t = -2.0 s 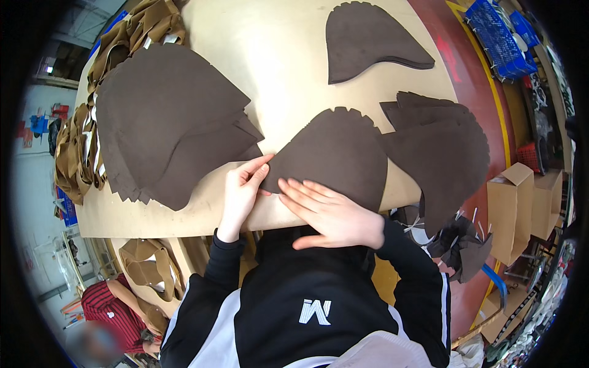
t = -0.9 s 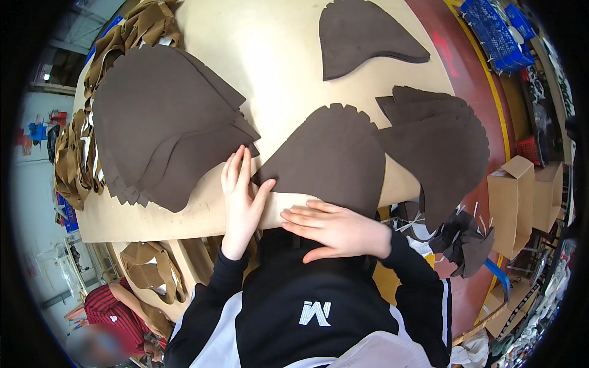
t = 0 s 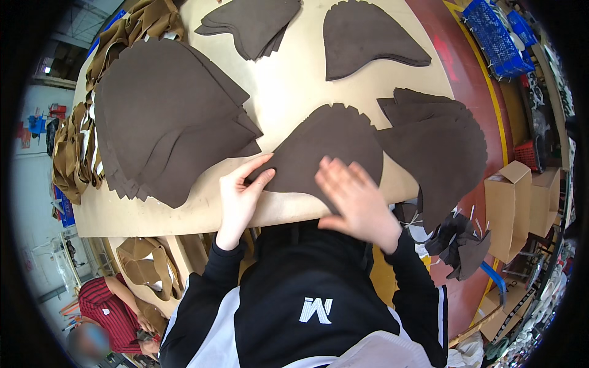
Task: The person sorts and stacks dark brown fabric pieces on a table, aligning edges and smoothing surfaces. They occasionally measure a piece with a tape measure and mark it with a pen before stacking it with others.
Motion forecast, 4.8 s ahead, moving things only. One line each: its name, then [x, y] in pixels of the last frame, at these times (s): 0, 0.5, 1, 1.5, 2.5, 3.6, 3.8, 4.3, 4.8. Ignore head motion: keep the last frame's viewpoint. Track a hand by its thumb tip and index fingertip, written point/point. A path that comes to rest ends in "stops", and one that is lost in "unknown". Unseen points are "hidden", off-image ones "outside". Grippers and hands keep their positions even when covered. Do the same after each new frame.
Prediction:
dark brown notched fabric piece: [329, 155] [148, 105] [148, 105] [148, 105] [148, 105] hidden hidden hidden hidden
dark brown notched fabric piece: hidden [311, 166] [311, 166] [311, 166] [318, 163] [147, 104] stops
left hand: [270, 170]/[267, 153] [108, 183]/[91, 172] [267, 192]/[263, 152] [268, 193]/[263, 151] [267, 188]/[260, 148] [249, 174]/[249, 164] [251, 174]/[251, 165] [255, 179]/[255, 171] [256, 181]/[254, 173]
right hand: [322, 224]/[321, 176] [309, 170]/[323, 124] [321, 182]/[331, 136] unknown

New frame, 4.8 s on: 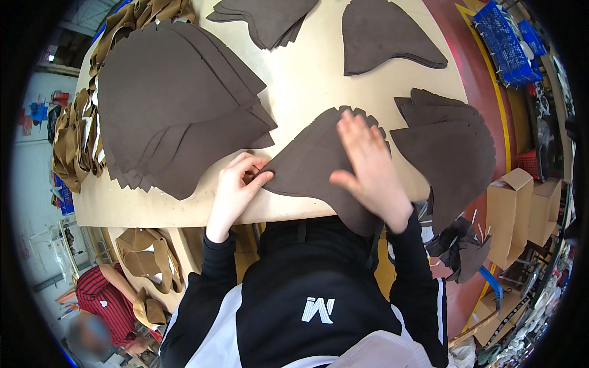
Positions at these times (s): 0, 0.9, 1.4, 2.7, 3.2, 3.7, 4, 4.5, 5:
dark brown notched fabric piece: [327, 162] [168, 87] [168, 87] hidden hidden hidden hidden hidden hidden
dark brown notched fabric piece: hidden [323, 165] [332, 162] [172, 91] stops
dark brown notched fabric piece: [453, 158] [453, 158] [453, 158] [445, 163] [344, 163] stops
left hand: [266, 174]/[264, 166] [229, 178]/[227, 152] [274, 193]/[270, 152] [283, 161]/[277, 129] [314, 169]/[313, 137] [305, 158]/[305, 129] [296, 158]/[297, 138] [292, 160]/[295, 144] [302, 139]/[313, 117]
right hand: [327, 176]/[343, 123] [328, 178]/[353, 133] [302, 210]/[306, 155] [451, 210]/[479, 200] [443, 174]/[479, 167] [428, 179]/[458, 155] [343, 163]/[357, 113] [325, 256]/[316, 206] [332, 238]/[333, 192]

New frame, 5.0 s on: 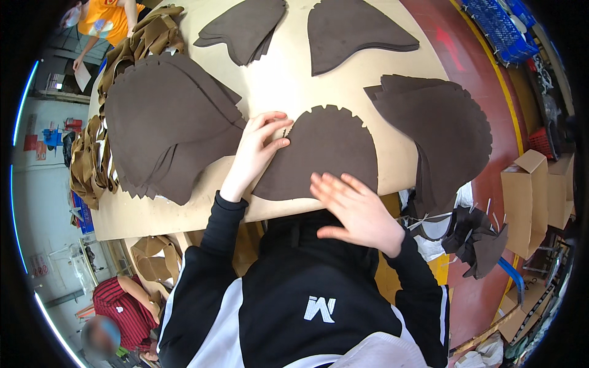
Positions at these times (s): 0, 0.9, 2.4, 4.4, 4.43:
dark brown notched fabric piece: [324, 158] [324, 158] [316, 149] [324, 153] [324, 153]
left hand: [284, 142]/[290, 120] [273, 145]/[268, 104] [313, 110]/[307, 65] [310, 117]/[316, 91] [311, 117]/[316, 92]
right hand: [319, 234]/[315, 188] [296, 155]/[313, 107] [364, 126]/[366, 111] [309, 174]/[316, 128] [310, 186]/[317, 139]

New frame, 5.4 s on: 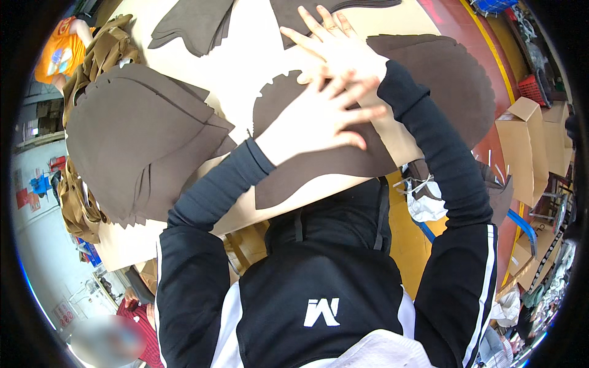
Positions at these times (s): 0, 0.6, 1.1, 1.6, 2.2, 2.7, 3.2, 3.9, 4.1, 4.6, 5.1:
left hand: [361, 146]/[378, 103] [353, 153]/[355, 91] [371, 188]/[391, 148] [306, 146]/[303, 75] [350, 84]/[358, 46] [373, 115]/[396, 68] [395, 145]/[416, 107] [318, 70]/[321, 37] [310, 79]/[310, 65] [332, 95]/[327, 84] [382, 174]/[367, 152]
right hand: [304, 79]/[283, 42] [304, 72]/[289, 16] [303, 77]/[293, 5] [307, 133]/[301, 91] [298, 184]/[288, 153] [296, 183]/[291, 157] [299, 187]/[297, 173] [335, 101]/[333, 88] [293, 53]/[293, 34] [259, 64]/[249, 26] [275, 69]/[251, 9]

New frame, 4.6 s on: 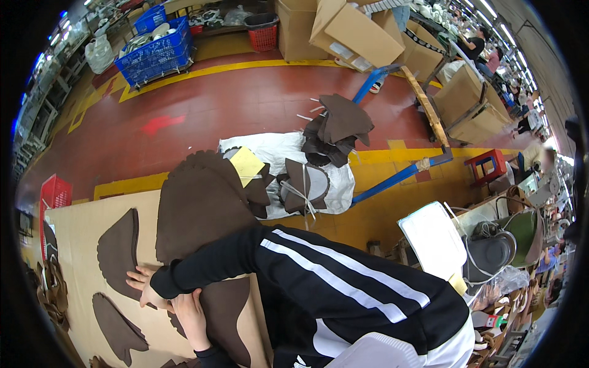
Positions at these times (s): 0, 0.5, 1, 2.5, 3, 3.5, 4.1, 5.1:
dark brown notched fabric piece: [219, 311] [219, 311] [219, 311] [219, 311] [216, 301] [219, 301] outside outside
dark brown notched fabric piece: [202, 204] [202, 204] [202, 204] [202, 204] [202, 204] [209, 213] [203, 224] [229, 302]
left hand: [198, 288]/[192, 284] [262, 278]/[245, 280] [229, 314]/[198, 295] [275, 350]/[244, 335] [234, 335]/[193, 340] [229, 328]/[203, 331] unknown
right hand: [170, 310]/[140, 301] [175, 306]/[127, 298] [182, 292]/[133, 273] [182, 298]/[138, 277] [239, 203]/[239, 169] [241, 209]/[236, 177] [244, 241]/[229, 211] [288, 176]/[278, 152]

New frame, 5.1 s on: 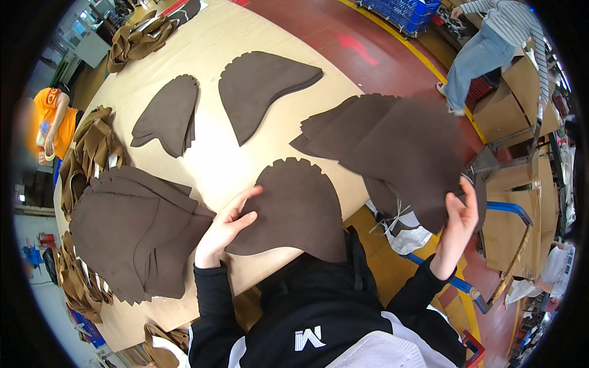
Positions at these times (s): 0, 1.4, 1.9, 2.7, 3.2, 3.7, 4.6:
dark brown notched fabric piece: [414, 152] [302, 198] [307, 204] [280, 204] stops
left hand: [256, 211]/[258, 188] [325, 272]/[324, 220] [321, 214]/[300, 169] [242, 210]/[252, 185] [319, 184]/[297, 138] [345, 291]/[357, 244] [337, 293]/[348, 258]
right hand: [447, 195]/[457, 175] [317, 165]/[302, 141] [317, 165]/[303, 142] [309, 160]/[299, 144] [284, 130]/[271, 98] [278, 147]/[270, 103] [276, 147]/[275, 86]

